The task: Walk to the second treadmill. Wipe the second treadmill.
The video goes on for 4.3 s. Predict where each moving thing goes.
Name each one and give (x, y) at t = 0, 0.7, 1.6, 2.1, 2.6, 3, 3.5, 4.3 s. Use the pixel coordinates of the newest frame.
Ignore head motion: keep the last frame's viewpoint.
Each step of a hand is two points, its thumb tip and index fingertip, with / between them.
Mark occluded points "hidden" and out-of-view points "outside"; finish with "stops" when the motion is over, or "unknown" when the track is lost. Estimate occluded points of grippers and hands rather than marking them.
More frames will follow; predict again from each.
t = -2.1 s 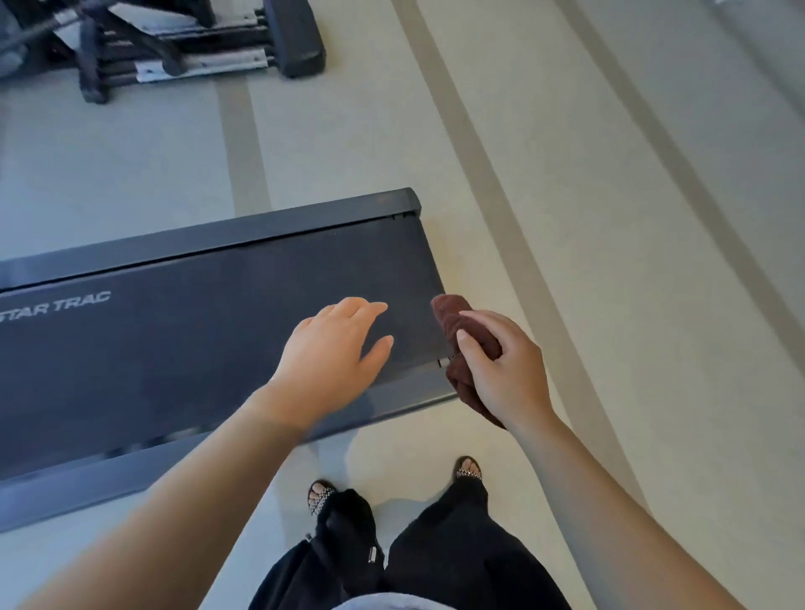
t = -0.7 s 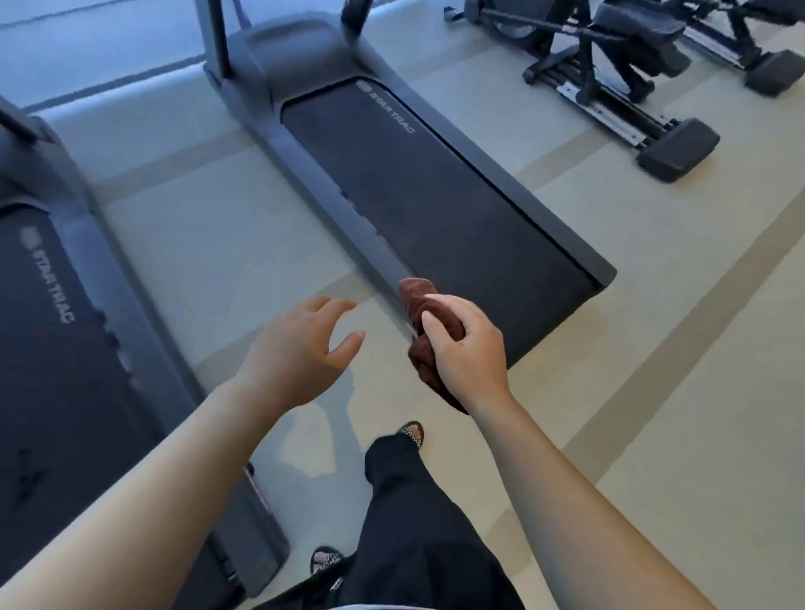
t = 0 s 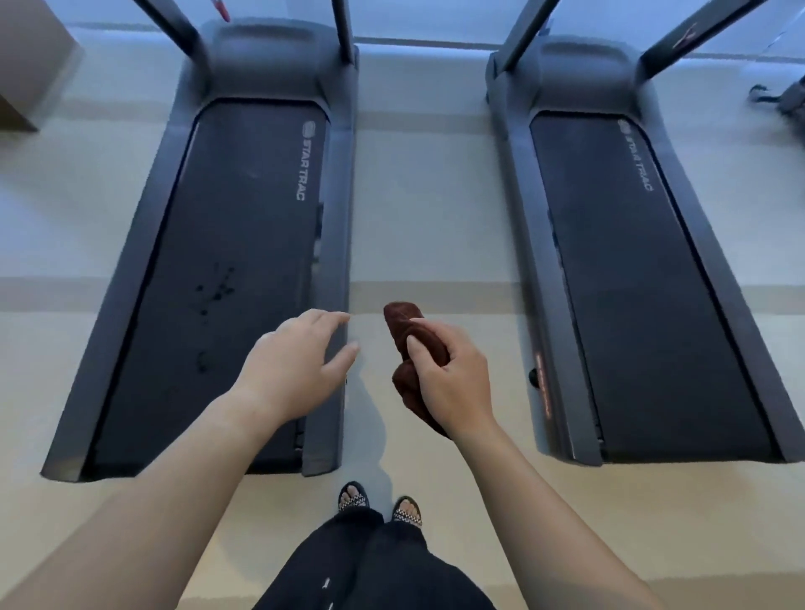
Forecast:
brown cleaning cloth: (414, 358) (75, 412) outside outside outside (41, 183) (181, 183) (248, 146)
left hand: (356, 337)/(350, 305) outside/(8, 356) outside outside outside (26, 148)/(53, 144) (180, 166)/(196, 163) (250, 135)/(262, 130)
right hand: (411, 340)/(405, 322) (70, 393)/(61, 377) outside outside outside (44, 177)/(55, 174) (183, 179)/(190, 176) (244, 144)/(250, 142)

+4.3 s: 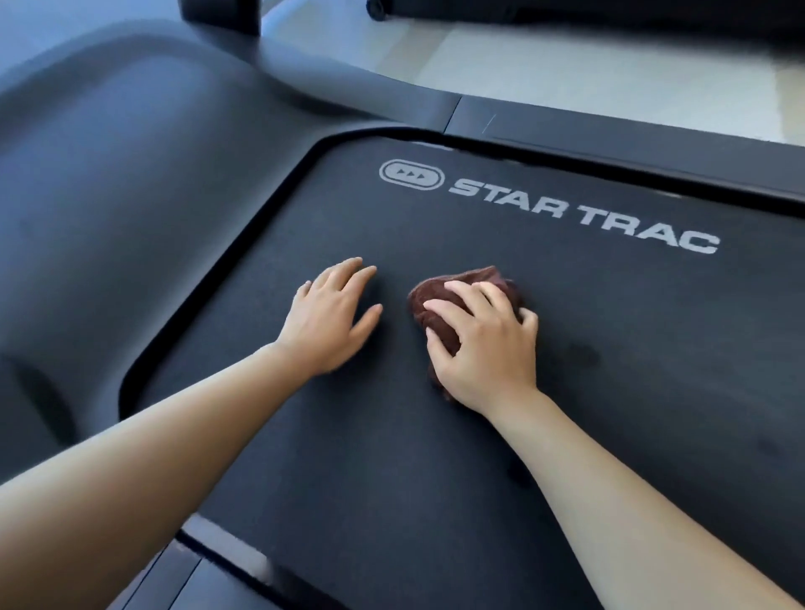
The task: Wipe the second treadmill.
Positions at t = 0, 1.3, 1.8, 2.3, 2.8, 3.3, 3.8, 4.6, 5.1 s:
brown cleaning cloth: (453, 314) (337, 207) (334, 219) (329, 168) (308, 213) (268, 296) (240, 326) (224, 385) (201, 388)
left hand: (377, 307)/(370, 269) (267, 232)/(273, 188) (265, 220)/(270, 182) (264, 219)/(268, 182) (216, 240)/(233, 212) (218, 248)/(233, 216) (150, 311)/(178, 279) (146, 313)/(172, 280) (108, 339)/(131, 303)
right hand: (434, 328)/(429, 308) (315, 209)/(322, 198) (310, 224)/(323, 207) (308, 176)/(319, 168) (280, 217)/(295, 196) (233, 322)/(253, 293) (204, 349)/(223, 317) (192, 417)/(207, 377) (166, 424)/(181, 383)

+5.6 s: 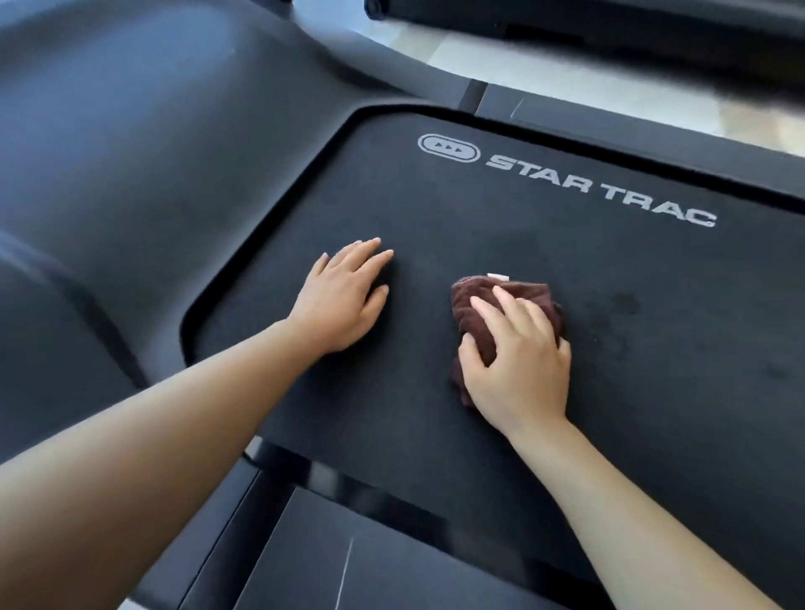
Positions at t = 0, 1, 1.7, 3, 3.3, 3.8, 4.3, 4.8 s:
brown cleaning cloth: (493, 325) (497, 248) (467, 159) (527, 226) (526, 165) (555, 218) (606, 264) (598, 163)
left hand: (382, 285)/(387, 249) (415, 228)/(413, 198) (423, 191)/(413, 161) (473, 216)/(451, 186) (473, 214)/(455, 182) (475, 213)/(454, 181) (517, 234)/(498, 202) (537, 214)/(524, 182)
right hand: (469, 335)/(473, 300) (478, 245)/(485, 223) (455, 160)/(455, 148) (518, 223)/(517, 201) (516, 160)/(513, 151) (544, 218)/(547, 197) (590, 258)/(595, 235) (586, 155)/(585, 149)

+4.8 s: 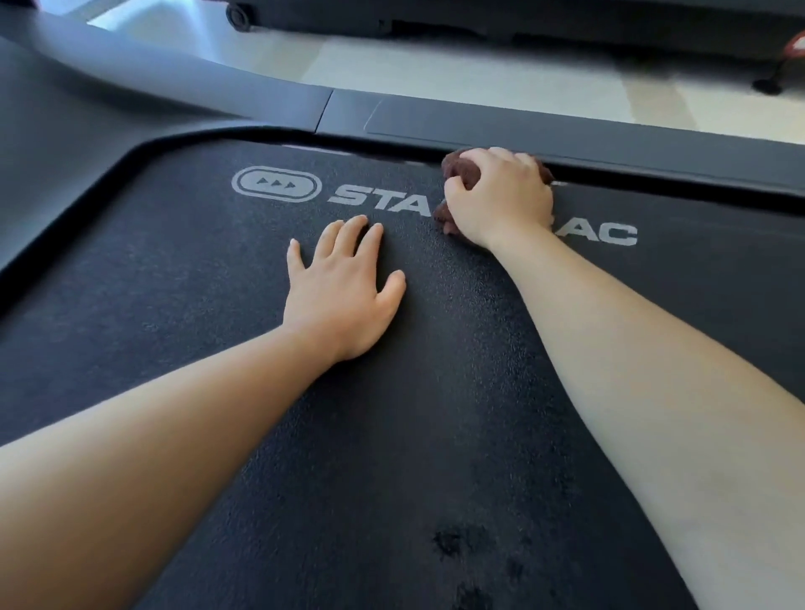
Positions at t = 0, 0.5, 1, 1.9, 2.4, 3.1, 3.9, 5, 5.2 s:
brown cleaning cloth: (475, 181) (513, 481) (443, 422) outside (682, 449) outside (706, 468) (733, 411) outside
left hand: (398, 267)/(378, 221) (363, 339)/(363, 287) (250, 508)/(271, 425) (482, 530)/(488, 449) (493, 524)/(496, 441) (518, 514)/(500, 433) (580, 439)/(551, 376) (543, 370)/(510, 316) (610, 467)/(558, 396)
right hand: (455, 173)/(458, 163) (477, 510)/(470, 429) (399, 442)/(414, 373) outside/(663, 532) (649, 478)/(645, 402) outside (687, 487)/(660, 415) (721, 428)/(691, 363) outside

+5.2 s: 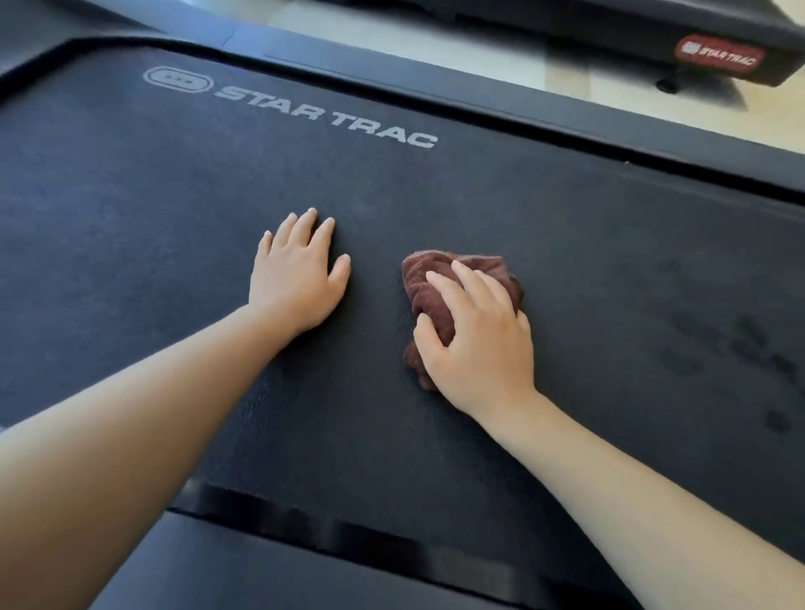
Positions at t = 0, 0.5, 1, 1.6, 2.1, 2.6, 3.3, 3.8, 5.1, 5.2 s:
brown cleaning cloth: (447, 304) (444, 317) (478, 308) (523, 419) (522, 326) (549, 397) (485, 158) (487, 192) (456, 174) (478, 202)
left hand: (343, 252)/(325, 214) (357, 291)/(343, 247) (361, 297)/(347, 253) (376, 323)/(359, 275) (376, 322)/(364, 276) (454, 324)/(446, 277) (438, 209)/(422, 173) (429, 204)/(420, 172) (386, 178)/(369, 147) (391, 190)/(376, 160)
right hand: (423, 314)/(429, 272) (421, 328)/(420, 284) (456, 312)/(463, 276) (471, 465)/(496, 378) (492, 338)/(506, 292) (523, 412)/(529, 353) (466, 157)/(474, 142) (465, 196)/(473, 173) (437, 176)/(442, 156) (458, 207)/(464, 182)

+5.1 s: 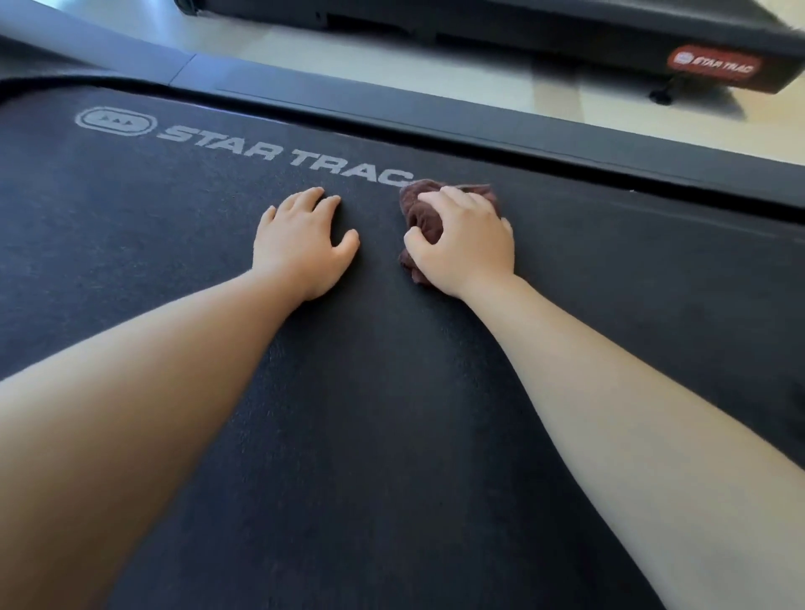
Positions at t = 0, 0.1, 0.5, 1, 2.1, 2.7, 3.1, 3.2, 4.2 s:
brown cleaning cloth: (434, 220) (461, 255) (567, 385) (520, 206) (634, 423) (618, 389) (725, 513) (709, 467) (609, 231)
left hand: (353, 228)/(334, 191) (358, 242)/(341, 206) (469, 322)/(453, 274) (480, 291)/(464, 242) (512, 353)/(493, 298) (514, 470)/(493, 393) (599, 415)/(576, 351) (609, 383)/(591, 329) (553, 281)/(544, 243)
right hand: (411, 226)/(417, 198) (437, 264)/(444, 230) (549, 393)/(546, 339) (503, 206)/(506, 187) (605, 439)/(608, 377) (589, 407)/(595, 351) (705, 537)/(682, 450) (683, 477)/(669, 406) (592, 237)/(595, 211)

